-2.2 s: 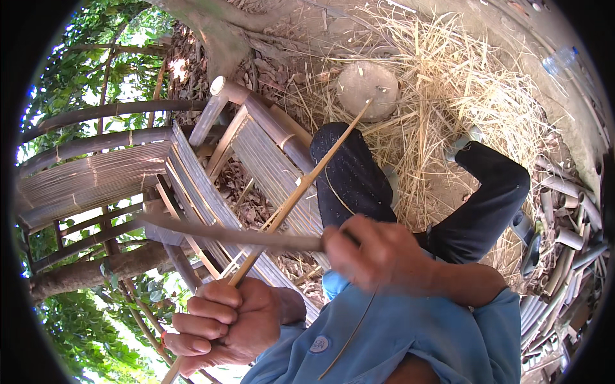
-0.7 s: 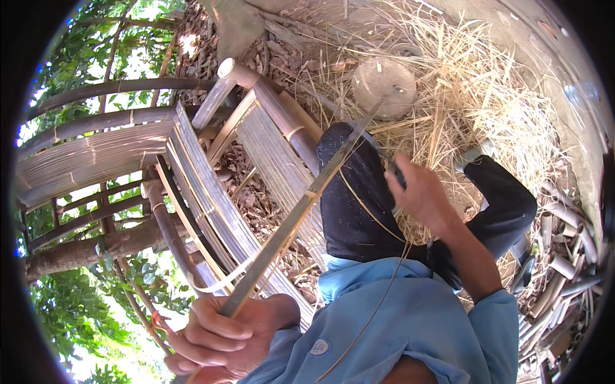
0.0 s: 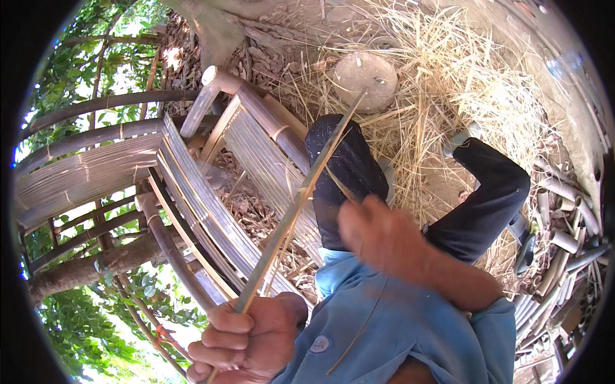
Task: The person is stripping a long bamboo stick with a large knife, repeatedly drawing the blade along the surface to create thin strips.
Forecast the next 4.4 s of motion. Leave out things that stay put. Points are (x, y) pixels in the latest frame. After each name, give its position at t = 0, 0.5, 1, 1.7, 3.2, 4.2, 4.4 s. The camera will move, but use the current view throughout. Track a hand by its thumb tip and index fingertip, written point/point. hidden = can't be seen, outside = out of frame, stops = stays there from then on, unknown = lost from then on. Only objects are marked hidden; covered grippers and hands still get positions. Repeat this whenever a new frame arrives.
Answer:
large knife with dark handle: (283, 199) (284, 190) (385, 105) (354, 113) (362, 132) (324, 167) (300, 170)
long thin bamboo strip: (300, 200) (298, 192) (298, 185) (301, 183) (322, 180) (302, 190) (308, 182)
left hand: outside/(214, 368) outside/(217, 365) (181, 379)/(191, 355) outside/(214, 370) outside/(248, 362) outside/(218, 368) outside/(218, 369)
right hand: (344, 240)/(344, 232) (357, 200)/(361, 195) (399, 129)/(400, 125) (387, 153)/(395, 144) (396, 166)/(395, 157) (363, 202)/(364, 191) (363, 197)/(368, 187)

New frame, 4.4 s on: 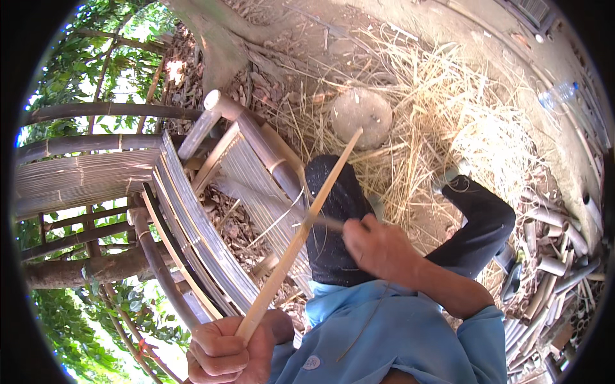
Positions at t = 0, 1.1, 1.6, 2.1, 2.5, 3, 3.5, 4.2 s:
large knife with dark handle: (293, 209) (252, 301) (312, 187) (363, 137) (379, 136) (373, 138) (380, 127) (376, 130)
long thin bamboo strip: (304, 228) (309, 229) (309, 216) (315, 180) (331, 157) (352, 145) (348, 158) (353, 155)
left hand: outside outside/(239, 369) outside/(237, 374) (195, 362)/(216, 307) (215, 263)/(250, 190) (302, 138)/(321, 133) (253, 204)/(280, 180) (254, 139)/(287, 138)
right hand: (352, 237)/(357, 228) (344, 283)/(349, 275) (358, 221)/(363, 214) (379, 160)/(381, 154) (397, 161)/(403, 157) (389, 157)/(399, 157) (395, 152)/(401, 152) (389, 150)/(393, 146)

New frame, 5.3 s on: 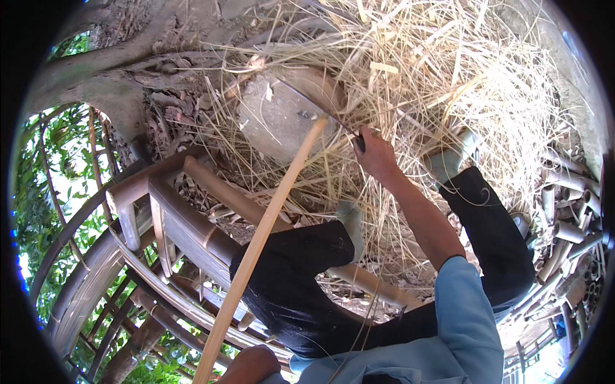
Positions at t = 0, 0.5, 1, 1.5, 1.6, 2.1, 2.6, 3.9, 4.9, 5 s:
large knife with dark handle: (322, 109) (323, 116) (319, 119) (311, 119) (333, 108) (440, 81) (563, 129) (462, 119) (452, 118) (452, 118)
long thin bamboo strip: (263, 228) (257, 228) (244, 234) (234, 242) (220, 250) (180, 378) (209, 345) outside (250, 362) (250, 361)
left hand: outside outside outside outside outside (176, 345)/(178, 337) (214, 330)/(220, 326) (224, 354)/(213, 340) (268, 337)/(267, 328) (268, 337)/(267, 328)
right hand: (351, 148)/(358, 140) (339, 156)/(347, 151) (346, 146)/(354, 140) (347, 148)/(354, 136) (348, 143)/(357, 135) (389, 88)/(394, 88) (450, 116)/(459, 100) (442, 131)/(444, 135) (426, 144)/(438, 148) (427, 144)/(439, 147)

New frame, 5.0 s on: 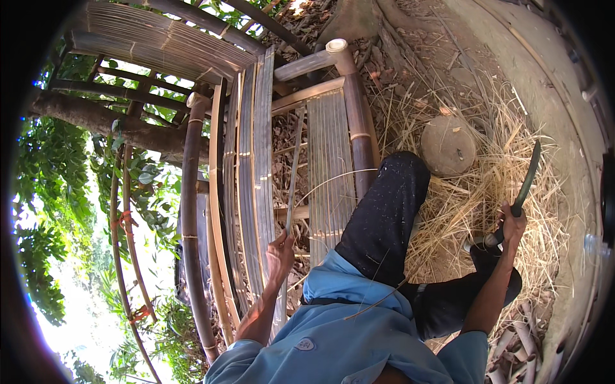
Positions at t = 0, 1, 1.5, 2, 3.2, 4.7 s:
large knife with dark handle: (521, 198) (522, 201) (521, 200) (519, 194) (520, 198) (437, 183)
long thin bamboo strip: (288, 226) (306, 202) (303, 200) (305, 207) (305, 207) hidden
long thin bamboo strip: hidden hidden hidden hidden (267, 180) (319, 188)
left hand: (291, 236)/(286, 232) (319, 185)/(309, 167) (305, 174)/(298, 170) (309, 267)/(309, 268) (271, 194)/(264, 177) (49, 291)/(74, 288)
right hand: (506, 201)/(507, 209) (507, 202)/(508, 210) (506, 205)/(507, 212) (504, 201)/(506, 209) (504, 206)/(506, 213) (430, 218)/(443, 205)

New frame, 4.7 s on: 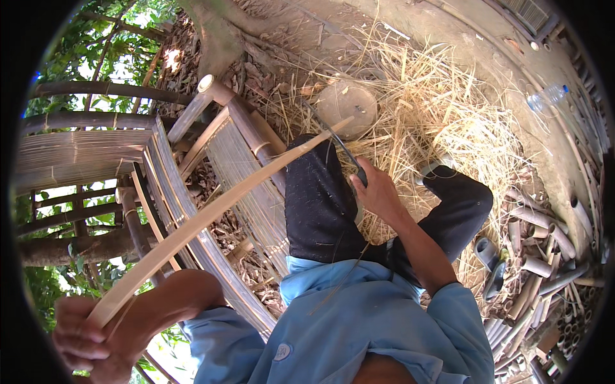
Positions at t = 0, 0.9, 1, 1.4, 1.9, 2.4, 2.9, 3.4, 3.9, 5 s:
large knife with dark handle: (341, 146) (302, 143) (301, 157) (294, 176) (324, 140) (252, 170) (262, 177) (265, 193) (307, 142) (363, 136)
long thin bamboo strip: (211, 211) (263, 203) (262, 202) (260, 200) (240, 207) (246, 207) (256, 203) (259, 195) (271, 187) (262, 179)
right hand: (354, 178)/(360, 161) (339, 192)/(340, 183) (338, 199)/(338, 190) (358, 189)/(355, 178) (351, 187)/(361, 179) (309, 220)/(313, 209) (320, 210)/(319, 200) (318, 219)/(313, 209) (338, 175)/(338, 168) (382, 162)/(381, 153)

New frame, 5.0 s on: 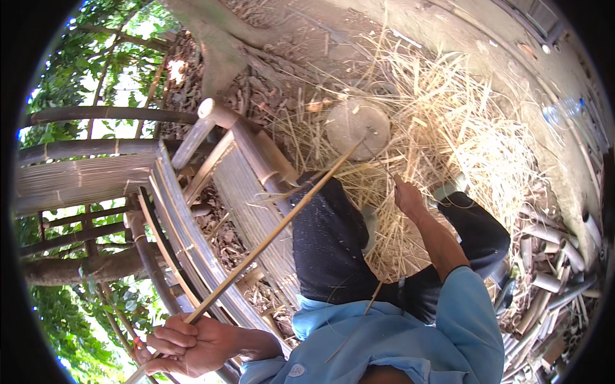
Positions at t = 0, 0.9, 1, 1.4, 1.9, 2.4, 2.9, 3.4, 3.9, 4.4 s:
large knife with dark handle: (380, 158) (265, 227) (269, 248) (301, 202) (283, 227) (335, 172) (373, 156) (271, 249) (307, 200) (376, 152)
long thin bamboo strip: (271, 236) (278, 269) (281, 270) (287, 258) (281, 254) (286, 234) (282, 242) (283, 259) (283, 244) (292, 233)
left hand: (149, 371)/(155, 353) outside outside outside outside outside/(183, 376) outside/(156, 379) outside outside/(171, 381) outside
right hand: (399, 186)/(398, 177) (324, 276)/(332, 267) (325, 280)/(332, 271) (343, 245)/(350, 240) (350, 234)/(353, 230) (375, 199)/(372, 187) (390, 187)/(392, 184) (335, 274)/(332, 264) (356, 222)/(359, 217) (394, 184)/(391, 171)

